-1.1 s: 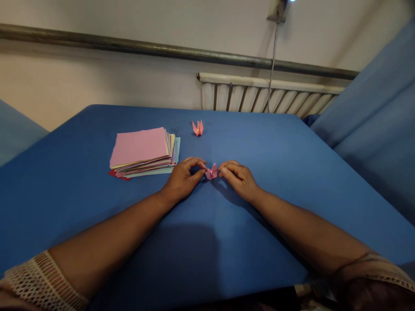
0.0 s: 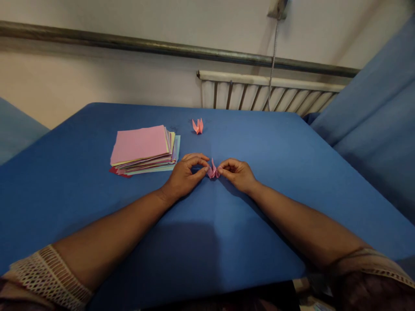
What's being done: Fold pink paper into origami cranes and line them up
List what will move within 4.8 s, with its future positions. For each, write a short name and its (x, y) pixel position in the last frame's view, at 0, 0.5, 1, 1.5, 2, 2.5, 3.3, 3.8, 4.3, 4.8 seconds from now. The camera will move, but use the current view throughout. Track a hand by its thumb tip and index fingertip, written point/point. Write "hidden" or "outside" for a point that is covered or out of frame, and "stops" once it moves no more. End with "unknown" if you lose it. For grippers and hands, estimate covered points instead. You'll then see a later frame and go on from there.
pink origami crane: (213, 172) (213, 173) (215, 173) (213, 175) (214, 174) (214, 182) (213, 185) (213, 184) (214, 181) (214, 177)
left hand: (209, 168)/(209, 170) (206, 169)/(205, 171) (203, 176)/(203, 176) (209, 169)/(212, 165) (214, 175)/(212, 176) (215, 179)/(217, 172) (214, 179)/(212, 177) (214, 177)/(213, 176) (208, 171)/(210, 164) (207, 177)/(208, 177)
right hand: (217, 171)/(218, 172) (218, 170)/(220, 172) (222, 167)/(223, 169) (219, 171)/(218, 173) (216, 175)/(217, 173) (218, 177)/(216, 178) (215, 185)/(215, 187) (216, 184)/(217, 186) (217, 183)/(219, 185) (220, 175)/(221, 179)

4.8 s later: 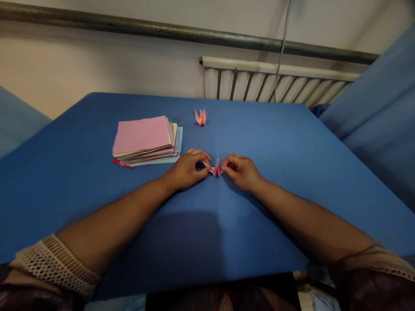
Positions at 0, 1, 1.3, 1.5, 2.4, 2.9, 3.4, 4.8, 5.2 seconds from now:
right hand: (222, 167)/(223, 171) (227, 166)/(228, 170) (227, 166)/(228, 170) (227, 166)/(227, 170) (227, 165)/(228, 163) (222, 171)/(223, 172) stops

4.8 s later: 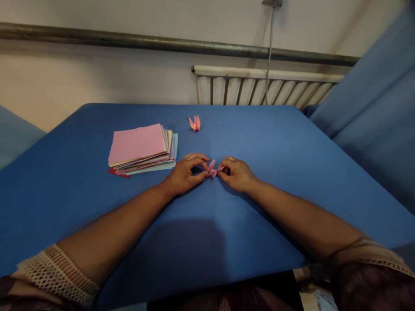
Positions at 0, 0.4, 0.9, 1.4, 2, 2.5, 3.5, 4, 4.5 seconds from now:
pink origami crane: (212, 170) (210, 171) (211, 171) (211, 171) (212, 171) (212, 180) (210, 181) (212, 170) (216, 167)
left hand: (209, 173)/(209, 172) (205, 175)/(204, 175) (204, 175)/(204, 175) (206, 174)/(205, 173) (207, 175)/(208, 175) (210, 170)/(212, 169) (211, 169)/(210, 171) (203, 157)/(207, 153) (204, 162)/(204, 157)
right hand: (220, 173)/(218, 173) (220, 173)/(219, 173) (221, 172)/(218, 174) (221, 173)/(218, 171) (216, 171)/(217, 171) (215, 178)/(215, 178) (214, 178)/(214, 181) (220, 171)/(216, 173) (225, 171)/(222, 166)

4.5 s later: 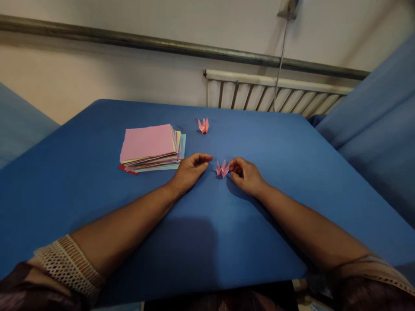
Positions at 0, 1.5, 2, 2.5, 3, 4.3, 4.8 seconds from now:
pink origami crane: (222, 170) (217, 125) (211, 127) stops
left hand: (211, 164)/(211, 160) (209, 171)/(215, 169) stops
right hand: (231, 174)/(228, 169) (219, 122)/(223, 122) (215, 125)/(216, 125) (215, 127)/(215, 126) (217, 128)/(216, 125) (163, 157)/(165, 158) (166, 151)/(166, 153)

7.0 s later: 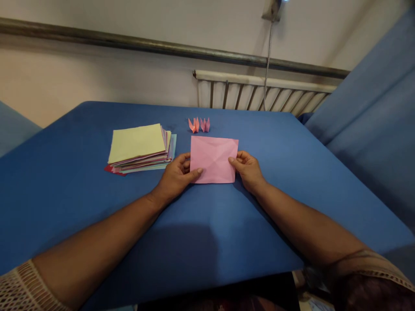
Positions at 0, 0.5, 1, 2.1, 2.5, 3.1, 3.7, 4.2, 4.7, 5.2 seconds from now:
pink paper sheet: (213, 160) (212, 171) (212, 168) (206, 170) (214, 179) (215, 180) (217, 184) (217, 173) (213, 178) (211, 182)
left hand: (205, 170)/(199, 156) (199, 182)/(206, 176) (204, 176)/(199, 177) (204, 169)/(202, 172) (210, 179)/(207, 183) (209, 178)/(207, 185) (212, 182)/(207, 189) (205, 176)/(201, 180) (206, 171)/(204, 171) (203, 174)/(203, 177)
right hand: (228, 158)/(231, 157) (227, 176)/(219, 171) (226, 168)/(230, 170) (221, 173)/(227, 174) (219, 174)/(221, 182) (219, 178)/(225, 185) (220, 178)/(225, 185) (223, 165)/(227, 170) (219, 172)/(222, 175) (218, 175)/(221, 177)

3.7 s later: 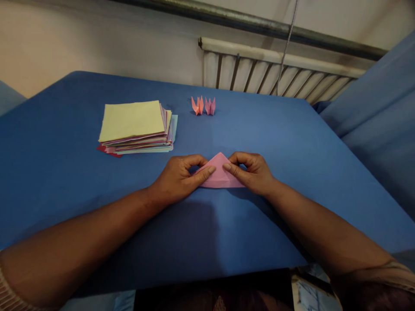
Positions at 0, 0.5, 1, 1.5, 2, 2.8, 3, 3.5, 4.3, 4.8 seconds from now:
pink paper sheet: (220, 172) (220, 160) (215, 166) (213, 170) (203, 157) (200, 160) (199, 162) (204, 157) (201, 156) (201, 161)
left hand: (215, 170)/(208, 177) (207, 163)/(202, 167) (208, 157)/(206, 157) (205, 160)/(205, 164) (196, 153)/(198, 154) (209, 205)/(195, 176) (191, 208)/(174, 180) (199, 166)/(201, 164) (207, 189)/(211, 172) (183, 182)/(181, 173)
right hand: (224, 165)/(229, 174) (226, 152)/(230, 158) (223, 159)/(225, 163) (221, 162)/(224, 165) (204, 190)/(200, 168) (204, 195)/(196, 173) (204, 194)/(196, 174) (209, 188)/(204, 169) (212, 185)/(205, 168) (214, 184)/(205, 170)

